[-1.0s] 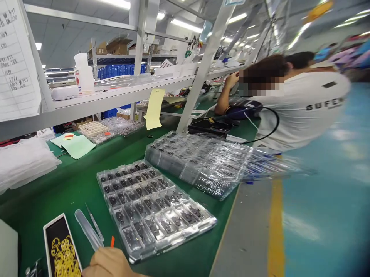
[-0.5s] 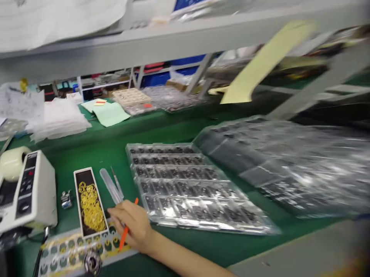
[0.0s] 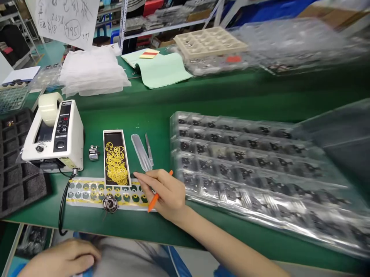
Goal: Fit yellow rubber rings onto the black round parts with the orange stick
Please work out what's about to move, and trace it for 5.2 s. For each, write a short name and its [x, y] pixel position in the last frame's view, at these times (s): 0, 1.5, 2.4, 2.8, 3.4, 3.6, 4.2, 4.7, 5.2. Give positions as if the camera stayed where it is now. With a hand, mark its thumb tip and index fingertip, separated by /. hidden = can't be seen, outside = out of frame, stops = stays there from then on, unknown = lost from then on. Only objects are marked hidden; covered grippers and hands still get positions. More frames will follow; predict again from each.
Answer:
orange stick: [160, 192] [150, 137] [162, 131] [154, 136] [139, 144] [143, 140] [144, 140] [152, 165] [156, 157]
black round part: [110, 203] [116, 135] [124, 141] [123, 142] [119, 143] [120, 143] [122, 141] [117, 142] [121, 148]
right hand: [142, 178]/[131, 172] [132, 135]/[128, 143] [130, 137]/[134, 147] [129, 140]/[132, 148] [127, 141]/[129, 146] [125, 141]/[127, 140] [131, 138]/[131, 142] [128, 151]/[118, 157] [133, 144]/[127, 145]

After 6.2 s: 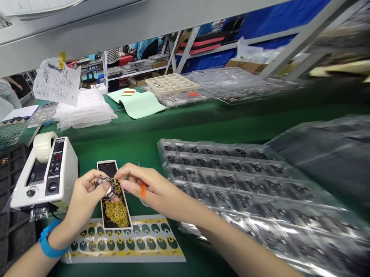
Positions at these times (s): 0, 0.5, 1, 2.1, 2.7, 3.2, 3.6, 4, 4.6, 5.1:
orange stick: [143, 190] [138, 194] [136, 189] [136, 227] [146, 208] [153, 201] [156, 204] [155, 203] [156, 208] [151, 210]
black round part: [107, 188] [106, 188] [105, 182] [109, 225] [121, 211] [129, 208] [131, 211] [130, 210] [131, 216] [131, 214]
left hand: [115, 182]/[109, 183] [115, 189]/[107, 185] [115, 182]/[110, 183] [105, 229]/[109, 210] [39, 217]/[40, 230] [112, 215]/[101, 233] [128, 211]/[119, 226] [125, 208]/[118, 224] [129, 210]/[137, 207] [132, 218]/[142, 201]
right hand: [121, 180]/[119, 185] [117, 183]/[129, 197] [115, 181]/[126, 196] [111, 217]/[130, 231] [126, 213]/[133, 223] [139, 206]/[141, 213] [142, 208]/[140, 217] [141, 208]/[140, 216] [142, 211]/[141, 218] [140, 207]/[136, 217]

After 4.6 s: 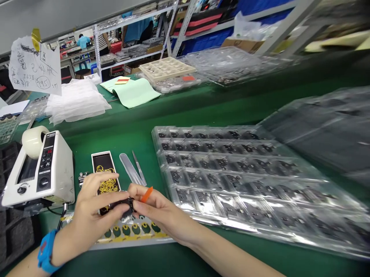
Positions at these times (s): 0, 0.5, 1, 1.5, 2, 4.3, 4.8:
orange stick: [147, 195] [141, 198] [142, 186] [140, 192] [142, 196] hidden [155, 131]
black round part: [122, 205] [123, 203] [117, 191] [121, 192] [123, 194] hidden [124, 134]
left hand: [120, 199]/[128, 196] [125, 207]/[133, 190] [121, 186]/[119, 186] [129, 195]/[120, 192] [129, 195]/[122, 196] outside [0, 159]/outside
right hand: [132, 200]/[133, 206] [130, 196]/[128, 206] [123, 186]/[127, 193] [120, 191]/[128, 199] [121, 193]/[127, 201] unknown

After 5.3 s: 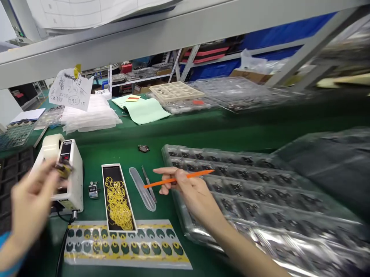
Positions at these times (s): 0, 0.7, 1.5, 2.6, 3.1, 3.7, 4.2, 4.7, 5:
orange stick: [178, 178] [168, 208] [173, 215] [188, 196] [185, 218] [147, 210] [143, 210] [208, 161] [252, 150]
black round part: [38, 167] [125, 191] [124, 192] [127, 200] [123, 204] [130, 205] [115, 183] [111, 184] [116, 184]
right hand: [174, 166]/[153, 174] [153, 205]/[143, 206] [154, 206]/[144, 202] [174, 188]/[161, 191] [161, 205]/[148, 210] [139, 201]/[138, 208] [135, 209]/[139, 217] [207, 164]/[198, 163] [251, 153]/[258, 150]

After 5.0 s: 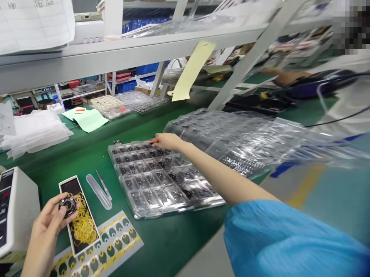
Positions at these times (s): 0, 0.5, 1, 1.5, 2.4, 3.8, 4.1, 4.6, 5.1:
orange stick: [152, 142] [102, 182] [100, 201] [102, 198] [100, 201] [105, 226] [106, 225] [104, 228] [101, 226]
black round part: [68, 205] [76, 210] [76, 208] [81, 211] [87, 213] [80, 220] stops
left hand: [66, 200]/[66, 195] [83, 213]/[84, 204] [82, 211]/[81, 217] [85, 217]/[84, 196] [93, 221]/[91, 199] [90, 215]/[81, 219] [90, 215]/[87, 207] [87, 223]/[89, 210] [90, 221]/[90, 209]
right hand: [152, 143]/[154, 140] [106, 179]/[106, 185] [85, 210]/[86, 217] [92, 203]/[91, 213] [91, 207]/[92, 214] [92, 214]/[86, 219] [92, 213]/[86, 215] [92, 215]/[87, 220] [89, 214]/[86, 217]

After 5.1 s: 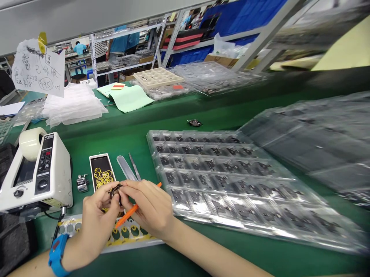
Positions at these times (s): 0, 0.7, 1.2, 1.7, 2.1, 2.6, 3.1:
orange stick: [138, 206] [139, 205] [138, 204] [150, 197] [142, 222] [142, 215] [139, 208]
black round part: [116, 193] [116, 193] [116, 191] [109, 191] [109, 197] [110, 196] [109, 191]
left hand: [123, 197]/[123, 185] [119, 194]/[123, 185] [121, 195]/[121, 186] [115, 187]/[110, 186] [117, 197]/[112, 195] [117, 198]/[116, 196] [117, 190]/[111, 195]
right hand: [124, 191]/[120, 192] [126, 191]/[119, 191] [126, 190]/[121, 192] [129, 188]/[122, 180] [123, 198]/[125, 207] [121, 197]/[130, 209] [119, 193]/[128, 202]

